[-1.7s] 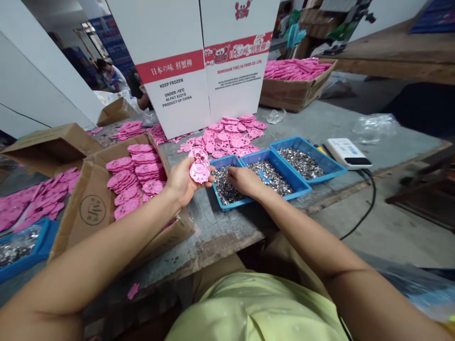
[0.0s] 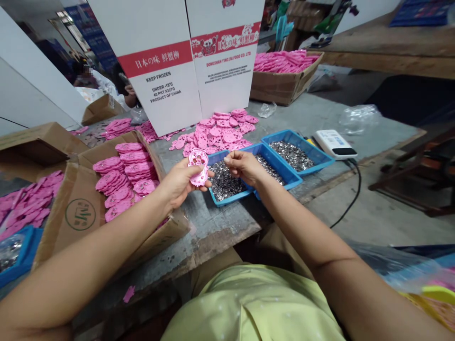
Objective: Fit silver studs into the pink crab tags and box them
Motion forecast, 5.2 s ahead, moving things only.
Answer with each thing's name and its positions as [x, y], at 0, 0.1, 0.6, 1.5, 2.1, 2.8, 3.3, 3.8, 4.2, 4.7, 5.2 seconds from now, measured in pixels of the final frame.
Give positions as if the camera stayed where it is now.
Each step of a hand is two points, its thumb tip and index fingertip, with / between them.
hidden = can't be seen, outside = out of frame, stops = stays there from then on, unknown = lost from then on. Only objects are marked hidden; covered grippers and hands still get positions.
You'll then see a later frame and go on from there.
pink crab tag: [198, 168] [198, 168] [198, 169] [195, 164] [189, 160] [199, 166] [207, 183] [202, 156] [200, 152] [201, 160] [202, 161]
left hand: [204, 168]/[204, 162] [204, 168]/[204, 162] [205, 168]/[204, 163] [213, 175]/[201, 161] [208, 167]/[193, 157] [201, 149]/[208, 155] [208, 158]/[210, 169] [215, 167]/[205, 154] [210, 163]/[201, 150] [220, 175]/[208, 145] [218, 179]/[207, 145]
right hand: [221, 161]/[230, 162] [221, 160]/[231, 163] [217, 161]/[221, 163] [198, 171]/[214, 167] [202, 168]/[211, 171] [213, 158]/[219, 163] [209, 171]/[219, 172] [214, 154]/[220, 157] [209, 161]/[213, 164] [212, 160]/[220, 167] [211, 161]/[218, 167]

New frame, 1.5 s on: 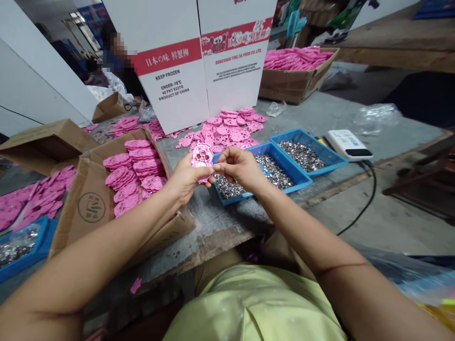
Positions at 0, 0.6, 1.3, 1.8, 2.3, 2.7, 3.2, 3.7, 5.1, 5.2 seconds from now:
pink crab tag: [203, 161] [197, 157] [207, 163] [215, 180] [210, 153] [209, 149] [211, 156] [211, 157] [202, 159] [206, 162]
left hand: [221, 172]/[208, 158] [216, 164]/[201, 154] [210, 146]/[216, 152] [217, 155]/[218, 166] [223, 163]/[214, 151] [219, 159]/[210, 147] [229, 172]/[218, 142] [227, 176]/[217, 142] [214, 170]/[207, 159] [215, 171]/[206, 163]
right hand: [206, 167]/[222, 164] [210, 165]/[219, 168] [222, 155]/[227, 160] [218, 167]/[227, 170] [223, 151]/[228, 155] [218, 158]/[221, 161] [222, 157]/[229, 164] [220, 158]/[227, 163] [260, 160]/[257, 159] [262, 169]/[258, 169]

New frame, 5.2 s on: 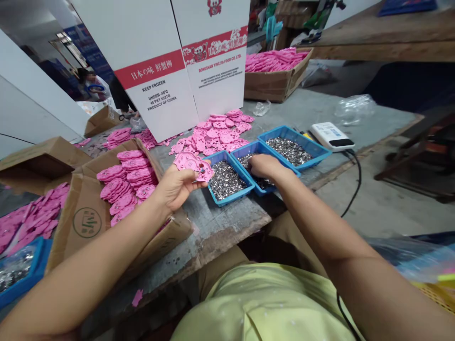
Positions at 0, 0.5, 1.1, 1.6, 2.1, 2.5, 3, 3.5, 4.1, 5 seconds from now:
pink crab tag: [194, 167] [192, 167] [190, 166] [194, 165] [183, 159] [182, 158] [179, 158] [183, 158] [195, 161] [196, 161]
left hand: [203, 175]/[195, 168] [197, 169]/[200, 162] [196, 169]/[197, 163] [208, 174]/[201, 167] [209, 170]/[192, 163] [204, 170]/[187, 161] [200, 172]/[186, 162] [202, 173]/[188, 160] [214, 179]/[203, 155] [213, 178]/[204, 157]
right hand: [253, 168]/[249, 168] [252, 161]/[249, 162] [248, 161]/[248, 160] [222, 158]/[228, 162] [199, 165]/[199, 169] [198, 166]/[195, 171] [199, 168]/[196, 168] [197, 164]/[204, 169] [202, 162]/[208, 167] [203, 163]/[207, 167]

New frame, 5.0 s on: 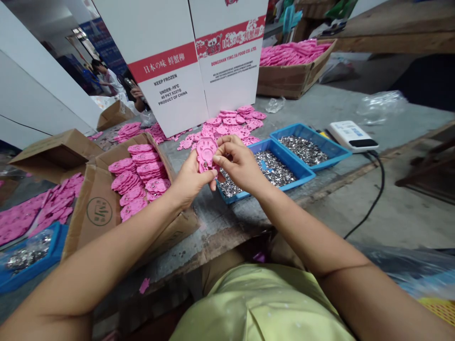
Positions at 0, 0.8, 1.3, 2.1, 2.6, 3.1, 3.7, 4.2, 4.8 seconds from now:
pink crab tag: [207, 155] [210, 159] [208, 160] [205, 165] [205, 166] [205, 165] [200, 158] [197, 158] [204, 156]
left hand: [224, 174]/[215, 152] [224, 175]/[217, 157] [219, 171]/[213, 158] [213, 174]/[210, 161] [214, 174]/[210, 161] [214, 174]/[210, 162] [223, 172]/[206, 158] [216, 170]/[201, 159] [209, 171]/[210, 150]
right hand: [214, 158]/[218, 162] [233, 148]/[234, 148] [291, 148]/[289, 150] [289, 143]/[288, 148] [288, 140]/[289, 145] [295, 134]/[296, 138] [208, 170]/[220, 173] [204, 167]/[216, 169] [209, 158]/[220, 166]

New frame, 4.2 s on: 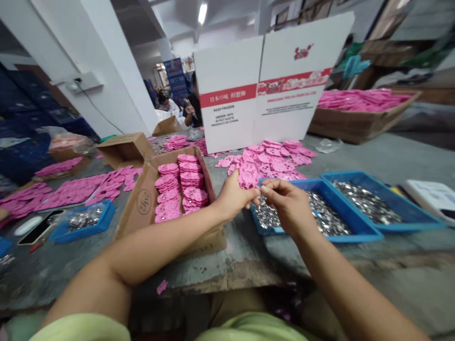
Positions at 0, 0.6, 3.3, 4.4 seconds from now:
pink crab tag: [248, 177] [259, 176] [258, 180] [256, 175]
left hand: [266, 192]/[251, 178] [262, 192]/[264, 173] [261, 194]/[261, 180] [270, 188]/[264, 156]
right hand: [257, 187]/[264, 192] [264, 180]/[271, 190] unknown

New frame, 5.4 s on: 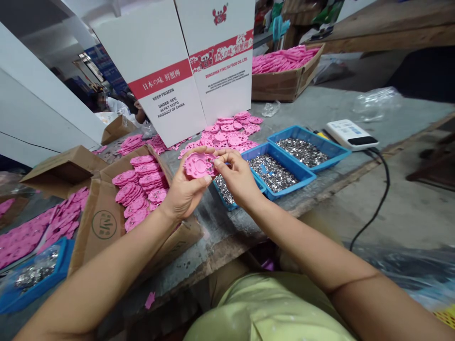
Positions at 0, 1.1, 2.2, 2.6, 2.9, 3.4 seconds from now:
pink crab tag: [201, 166] [202, 166] [196, 168] [158, 143] [123, 175] [139, 163]
left hand: [218, 178]/[204, 151] [219, 180]/[206, 152] [201, 171]/[199, 153] [164, 148]/[156, 137] [135, 170]/[122, 168] [135, 161]/[133, 160]
right hand: [213, 161]/[218, 167] [214, 160]/[219, 165] [225, 166]/[229, 170] [225, 185]/[229, 188] stops

